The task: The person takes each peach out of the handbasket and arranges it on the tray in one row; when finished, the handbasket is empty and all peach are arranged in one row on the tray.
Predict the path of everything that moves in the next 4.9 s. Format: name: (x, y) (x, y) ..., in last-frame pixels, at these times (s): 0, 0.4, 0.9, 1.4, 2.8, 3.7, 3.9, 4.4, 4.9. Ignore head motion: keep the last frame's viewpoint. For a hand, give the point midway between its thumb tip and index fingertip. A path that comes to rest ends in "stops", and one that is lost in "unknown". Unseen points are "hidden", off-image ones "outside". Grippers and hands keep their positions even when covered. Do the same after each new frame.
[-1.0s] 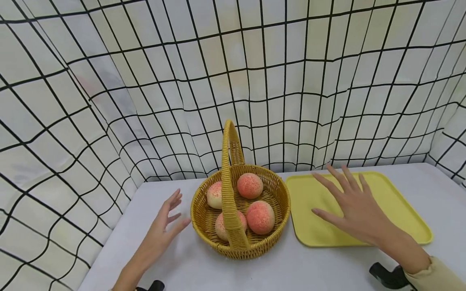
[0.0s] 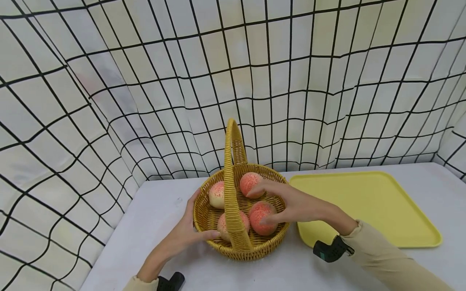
pink peach: (263, 218) (263, 219) (261, 215) (292, 185) (308, 200) stops
right hand: (245, 208) (246, 222) (245, 219) (276, 186) (292, 200) (268, 180) (240, 195) (212, 218) (211, 225)

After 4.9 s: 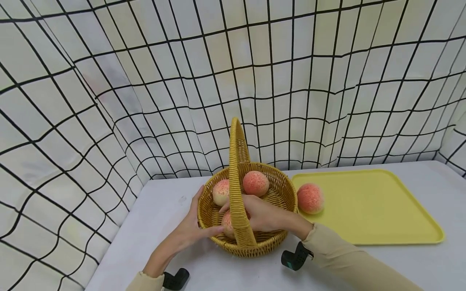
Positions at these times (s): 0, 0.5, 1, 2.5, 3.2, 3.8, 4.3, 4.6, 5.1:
pink peach: (236, 223) (236, 225) (258, 195) (341, 196) stops
right hand: (215, 222) (216, 224) (238, 196) (319, 191) (322, 199) (323, 196) (320, 196) (320, 195) (292, 170)

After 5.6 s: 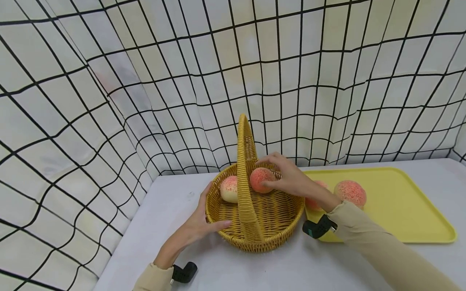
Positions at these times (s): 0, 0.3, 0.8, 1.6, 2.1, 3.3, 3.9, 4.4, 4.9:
pink peach: (262, 180) (262, 180) (263, 184) (260, 200) (261, 206) (369, 175) (393, 192) (385, 195) (383, 193)
right hand: (251, 173) (248, 180) (250, 186) (246, 198) (246, 207) (354, 172) (374, 189) (369, 191) (365, 190)

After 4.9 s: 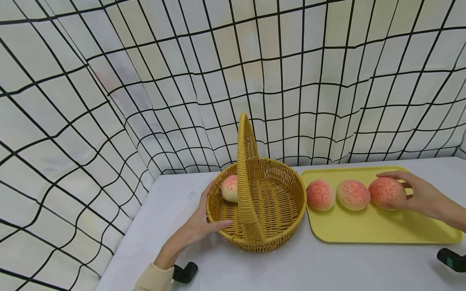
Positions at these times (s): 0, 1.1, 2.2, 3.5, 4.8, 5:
pink and cream peach: (233, 188) (233, 188) (231, 196) (238, 201) (433, 181) (435, 186)
right hand: (369, 189) (267, 157) (218, 194) (224, 205) (409, 175) (413, 179)

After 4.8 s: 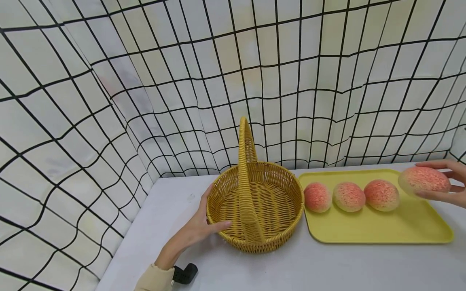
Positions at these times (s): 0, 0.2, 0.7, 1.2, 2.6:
pink and cream peach: (424, 183) (426, 187) (417, 195) hidden (410, 194)
right hand: (402, 177) (406, 181) (398, 186) unknown

